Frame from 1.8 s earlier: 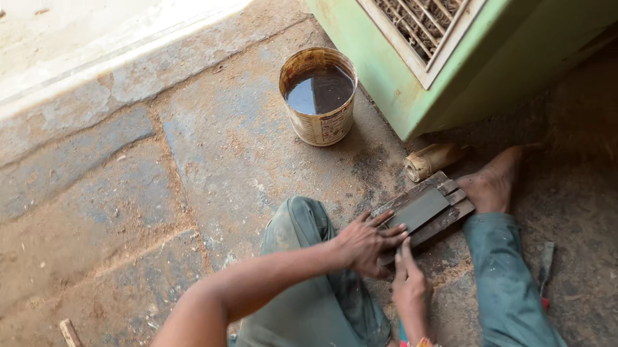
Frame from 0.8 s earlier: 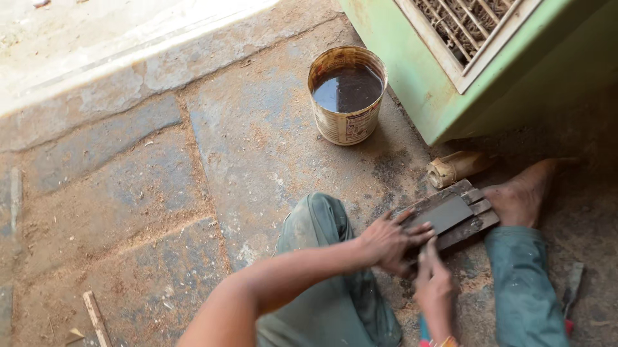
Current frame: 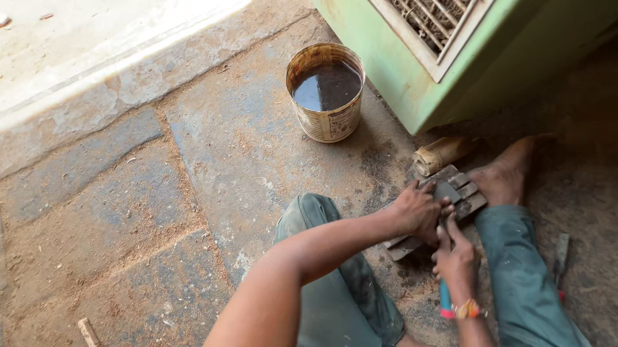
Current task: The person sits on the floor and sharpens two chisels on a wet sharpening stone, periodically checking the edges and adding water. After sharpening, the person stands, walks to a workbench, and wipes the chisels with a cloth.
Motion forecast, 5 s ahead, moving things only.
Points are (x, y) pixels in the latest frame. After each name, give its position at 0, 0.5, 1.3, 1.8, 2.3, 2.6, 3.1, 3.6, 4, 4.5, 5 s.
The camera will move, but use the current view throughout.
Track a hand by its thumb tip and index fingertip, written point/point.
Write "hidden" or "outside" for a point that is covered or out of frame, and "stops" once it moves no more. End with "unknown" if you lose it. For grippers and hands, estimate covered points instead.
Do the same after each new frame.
wide dark chisel with teal and red handle: (444, 263) (443, 261) (416, 285) (415, 280) (418, 282) (446, 252) (441, 255) (427, 258) (399, 283) stops
left hand: (440, 240)/(447, 206) (435, 239)/(437, 211) (410, 271)/(428, 228) (410, 267)/(429, 224) (416, 264)/(433, 222) (439, 234)/(456, 195) (434, 236)/(453, 197) (420, 244)/(444, 209) (384, 266)/(413, 228) stops
right hand: (440, 232)/(448, 218) (439, 234)/(447, 220) (415, 248)/(426, 232) (416, 246)/(427, 229) (415, 247)/(426, 231) (445, 231)/(454, 205) (441, 238)/(450, 207) (431, 234)/(443, 223) (406, 249)/(418, 236) (403, 256)/(413, 239) (398, 258)/(411, 241)

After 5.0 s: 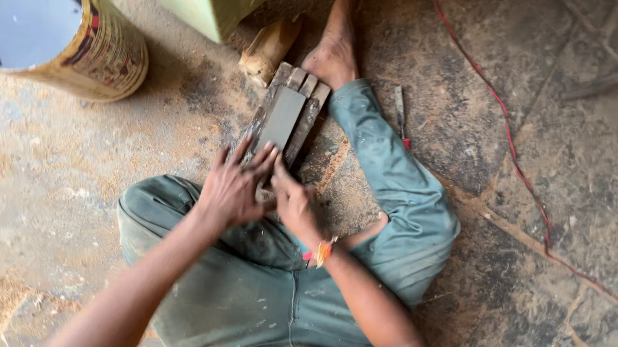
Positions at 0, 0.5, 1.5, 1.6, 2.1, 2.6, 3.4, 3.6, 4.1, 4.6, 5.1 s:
wide dark chisel with teal and red handle: (289, 204) (292, 207) (292, 199) (298, 179) (302, 182) (310, 181) (321, 137) (302, 190) (298, 196) (298, 200) (297, 201)
left hand: (271, 200)/(272, 147) (274, 205)/(278, 149) (274, 202)/(270, 147) (280, 188)/(276, 136) (281, 189)/(271, 143) (287, 184)/(283, 134) (307, 137)/(305, 87) (280, 191)/(275, 145) (276, 198)/(270, 148) (281, 202)/(283, 149) (280, 203)/(278, 149)
right hand: (277, 184)/(282, 159) (282, 181)/(286, 160) (286, 176)/(278, 157) (290, 160)/(282, 145) (288, 164)/(279, 144) (297, 161)/(292, 143) (310, 122)/(305, 112) (289, 170)/(285, 154) (285, 176)/(282, 155) (292, 177)/(287, 157) (294, 180)/(289, 156)

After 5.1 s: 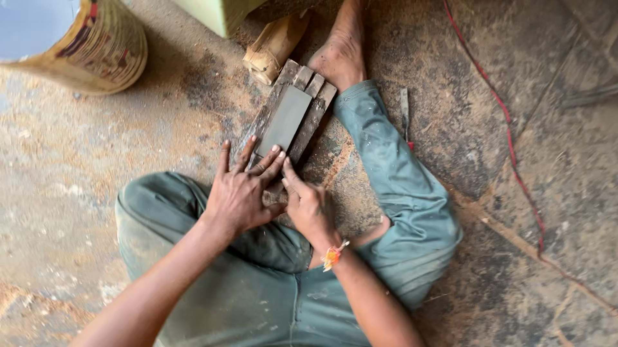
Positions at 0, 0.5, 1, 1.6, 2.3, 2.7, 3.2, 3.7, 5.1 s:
wide dark chisel with teal and red handle: (297, 202) (296, 202) (329, 139) (322, 223) (324, 234) (326, 240) (328, 241) (325, 237) (319, 228)
left hand: (281, 204)/(280, 149) (277, 200)/(274, 147) (303, 119)/(313, 68) (299, 199)/(292, 186) (288, 205)/(290, 191) (294, 213)/(302, 192) (297, 215)/(307, 191) (293, 217)/(302, 191) (289, 218)/(301, 190)
right hand: (295, 181)/(291, 157) (286, 175)/(280, 154) (321, 106)/(333, 84) (304, 221)/(306, 197) (304, 232)/(310, 205) (306, 238)/(309, 212) (308, 241)/(311, 214) (306, 234)/(308, 209) (308, 219)/(306, 199)

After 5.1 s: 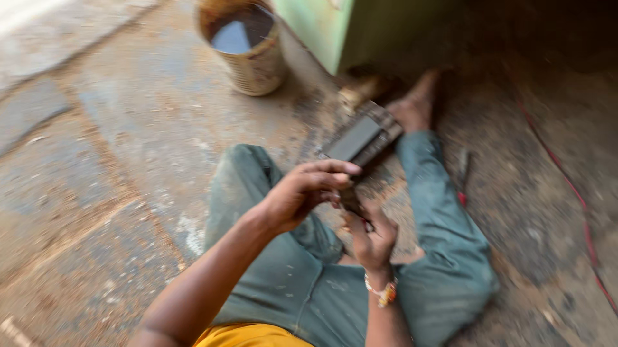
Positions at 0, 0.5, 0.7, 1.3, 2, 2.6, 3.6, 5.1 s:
wide dark chisel with teal and red handle: (358, 212) (358, 216) (359, 215) (392, 195) (419, 160) (415, 162) (382, 183) (366, 195)
left hand: (340, 179)/(354, 171) (337, 175)/(354, 174) (333, 178)/(349, 172) (352, 208)/(361, 175) (381, 178)/(390, 134) (374, 175)/(380, 136) (360, 180)/(371, 150) (350, 200)/(356, 164)
right hand: (351, 211)/(355, 194) (343, 214)/(351, 197) (346, 212)/(352, 197) (375, 179)/(382, 165) (392, 147)/(392, 140) (390, 146)/(387, 141) (379, 159)/(383, 163) (354, 185)/(354, 167)

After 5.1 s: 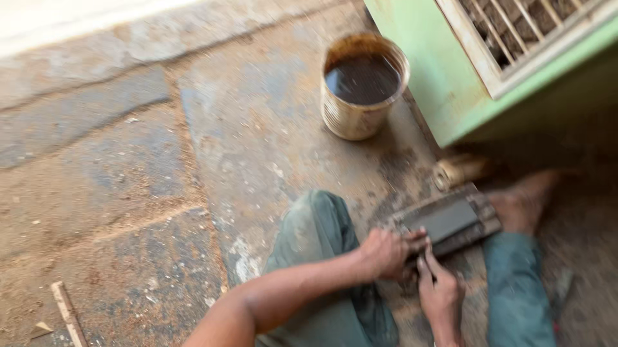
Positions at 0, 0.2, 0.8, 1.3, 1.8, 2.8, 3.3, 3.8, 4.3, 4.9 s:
wide dark chisel with teal and red handle: (431, 275) (467, 256) (469, 254) (443, 295) (447, 330) (447, 336) (460, 320) (464, 316) (453, 316) (451, 316)
grey rectangular sharpening stone: (441, 223) (441, 223) (441, 223) (441, 223) (441, 223) (441, 223) (442, 207) (454, 193) (370, 45) (378, 66)
left hand: (410, 272)/(428, 237) (448, 241)/(432, 218) (464, 235)/(469, 211) (452, 255)/(453, 220) (452, 280)/(453, 251) (449, 291)/(460, 272) (439, 224)/(427, 205) (456, 212)/(437, 188) (377, 53)/(359, 36) (374, 71)/(362, 60)
right hand: (420, 259)/(426, 240) (455, 238)/(459, 225) (464, 229)/(475, 217) (430, 287)/(454, 272) (426, 315)/(454, 299) (421, 320)/(451, 305) (478, 303)/(494, 287) (478, 297)/(492, 285) (464, 293)/(474, 281) (462, 294)/(473, 282)

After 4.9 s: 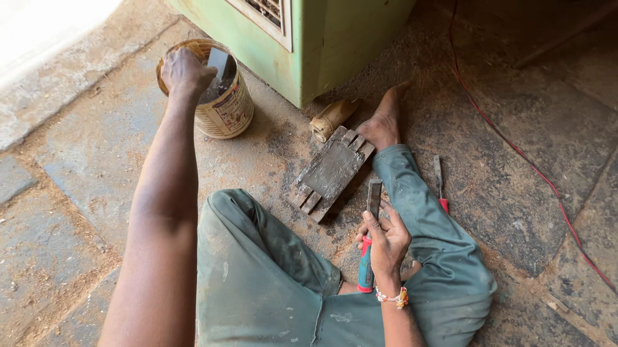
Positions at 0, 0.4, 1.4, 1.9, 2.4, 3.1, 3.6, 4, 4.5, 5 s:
wide dark chisel with teal and red handle: (369, 236) (368, 236) (365, 237) (395, 226) (468, 195) (457, 196) (487, 177) (399, 188) (360, 215) (360, 224)
narrow chisel with teal and red handle: (442, 198) (442, 198) (442, 198) (442, 198) (442, 198) (452, 196) (482, 173) (370, 178) (322, 215) (329, 212)
left hand: (215, 71)/(201, 66) (229, 72)/(207, 54) (203, 81)/(200, 71) (213, 88)/(201, 80) (213, 81)/(215, 75) (206, 78)/(212, 83) (281, 108)/(281, 100) (364, 155)/(364, 123) (315, 112)/(315, 122) (298, 134)/(333, 145)
right hand: (367, 215)/(373, 201) (365, 214)/(372, 199) (361, 214)/(369, 201) (393, 206)/(392, 197) (447, 182)/(472, 176) (449, 192)/(466, 182) (473, 165)/(492, 166) (369, 167)/(392, 165) (333, 206)/(357, 205) (339, 204)/(363, 199)

